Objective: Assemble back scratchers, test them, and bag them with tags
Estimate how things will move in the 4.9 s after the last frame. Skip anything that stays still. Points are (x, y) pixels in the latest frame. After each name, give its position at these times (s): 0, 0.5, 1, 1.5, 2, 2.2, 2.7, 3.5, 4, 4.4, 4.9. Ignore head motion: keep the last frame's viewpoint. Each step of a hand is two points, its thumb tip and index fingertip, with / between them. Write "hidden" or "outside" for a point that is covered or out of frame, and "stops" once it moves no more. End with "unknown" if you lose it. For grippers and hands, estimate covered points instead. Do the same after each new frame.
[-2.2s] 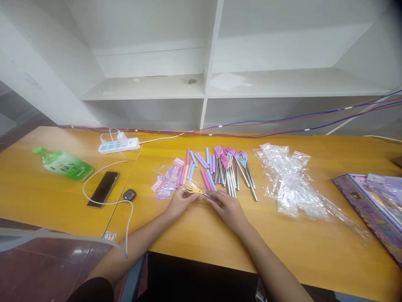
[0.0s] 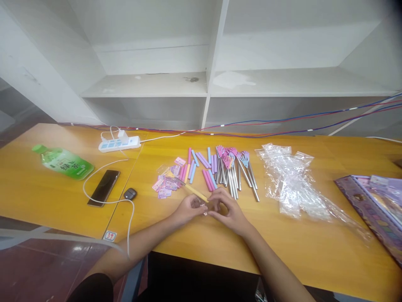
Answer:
yellow back scratcher: (188, 187) (188, 186) (189, 186) (191, 188) (190, 185) (189, 184) (191, 185) (193, 184) stops
clear plastic bag: (182, 184) (184, 182) (186, 183) (189, 183) (187, 180) (185, 179) (188, 180) (191, 182) stops
left hand: (209, 207)/(205, 202) (205, 203)/(205, 200) (196, 188)/(197, 188) (203, 197)/(201, 196) (204, 198)/(202, 197) (203, 198)/(201, 196) (205, 200)/(203, 197) (211, 211)/(206, 199) (209, 207)/(207, 200) stops
right hand: (209, 210)/(208, 202) (210, 206)/(207, 202) (211, 207)/(206, 207) (209, 207)/(205, 208) (208, 205)/(206, 206) (208, 204)/(206, 205) (208, 203)/(207, 192) (208, 203)/(205, 197) (208, 202)/(206, 197) (209, 199)/(206, 191) (208, 200)/(204, 192)

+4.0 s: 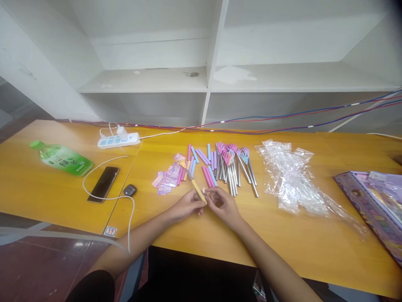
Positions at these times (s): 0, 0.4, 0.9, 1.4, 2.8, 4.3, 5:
yellow back scratcher: (193, 181) (195, 181) (195, 179) (199, 181) (186, 217) (176, 222) (178, 216)
clear plastic bag: (191, 178) (193, 178) (193, 176) (200, 179) (186, 217) (177, 221) (178, 217)
pink paper tag: (180, 158) (180, 158) (180, 158) (180, 158) (180, 158) (202, 170) (204, 178)
left hand: (208, 203)/(207, 196) (207, 205)/(208, 196) (207, 206)/(207, 196) (209, 211)/(211, 200) (199, 188)/(200, 185) (196, 186)/(195, 188) (193, 188)/(196, 175)
right hand: (207, 198)/(205, 193) (208, 195)/(206, 187) (207, 196)/(203, 188) (211, 194)/(205, 188) (188, 212)/(193, 215) (194, 167)/(196, 170) (208, 182)/(206, 183)

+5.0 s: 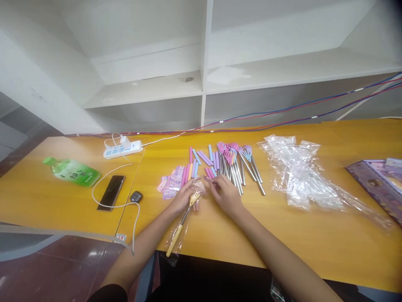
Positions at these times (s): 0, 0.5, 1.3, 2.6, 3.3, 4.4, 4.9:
left hand: (197, 190)/(199, 177) (198, 193)/(203, 180) (199, 195)/(204, 182) (201, 193)/(202, 178) (203, 193)/(206, 184) stops
right hand: (211, 183)/(210, 184) (215, 179)/(215, 173) (213, 183)/(211, 177) (209, 186)/(210, 181) (218, 181)/(209, 181) (214, 185)/(210, 184) (208, 192)/(200, 185)

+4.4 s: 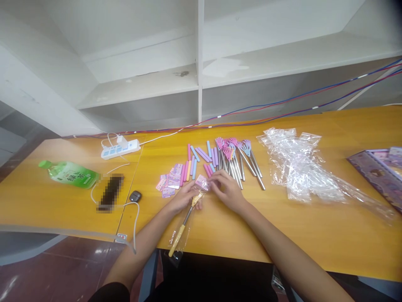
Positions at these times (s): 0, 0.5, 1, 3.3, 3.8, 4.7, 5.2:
yellow back scratcher: (185, 221) (186, 220) (181, 221) hidden outside stops
clear plastic bag: (185, 221) (186, 221) (182, 221) hidden outside stops
pink paper tag: (202, 182) (200, 182) (196, 183) outside stops
pink handle sleeve: (207, 170) (207, 170) (207, 170) (207, 170) (207, 170) (200, 175) (198, 179)
left hand: (202, 191)/(205, 184) (201, 191)/(204, 184) (197, 181)/(196, 187) (185, 177)/(194, 185) (192, 180)/(196, 188) (202, 191)/(205, 191) (199, 190)/(202, 185)
right hand: (212, 182)/(208, 182) (206, 190)/(198, 183) (208, 191)/(199, 189) unknown

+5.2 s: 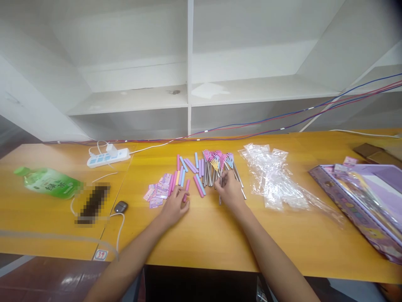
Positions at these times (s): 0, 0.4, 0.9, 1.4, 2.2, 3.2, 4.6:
pink handle sleeve: (187, 190) (190, 196) (191, 198) (190, 195) (189, 195) (179, 212) (185, 227)
pink-claw telescopic back scratcher: (221, 182) (219, 180) (219, 181) (219, 180) (217, 180) (213, 207) (204, 223)
left hand: (187, 200)/(190, 195) (183, 203)/(188, 192) (181, 204)/(186, 203) (184, 199)/(186, 202) (185, 198)/(187, 198) (173, 202)/(178, 204) (178, 216)/(182, 224)
right hand: (218, 180)/(222, 178) (216, 178)/(218, 171) (222, 173)/(219, 178) (222, 173)/(219, 177) (217, 174)/(216, 178) (228, 195)/(234, 207) (207, 208)/(219, 224)

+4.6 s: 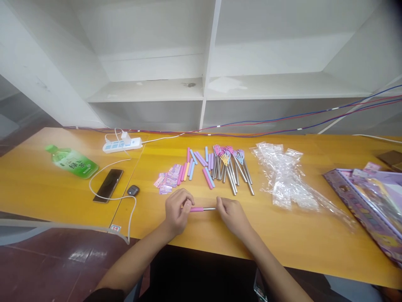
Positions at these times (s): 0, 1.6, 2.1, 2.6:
pink handle sleeve: (195, 210) (139, 200) (146, 205) (173, 210)
pink-claw telescopic back scratcher: (212, 209) (234, 210) (243, 215) (239, 211)
left hand: (189, 199)/(192, 207) (158, 200)/(152, 205) (153, 207)/(147, 208) (184, 212)/(175, 214)

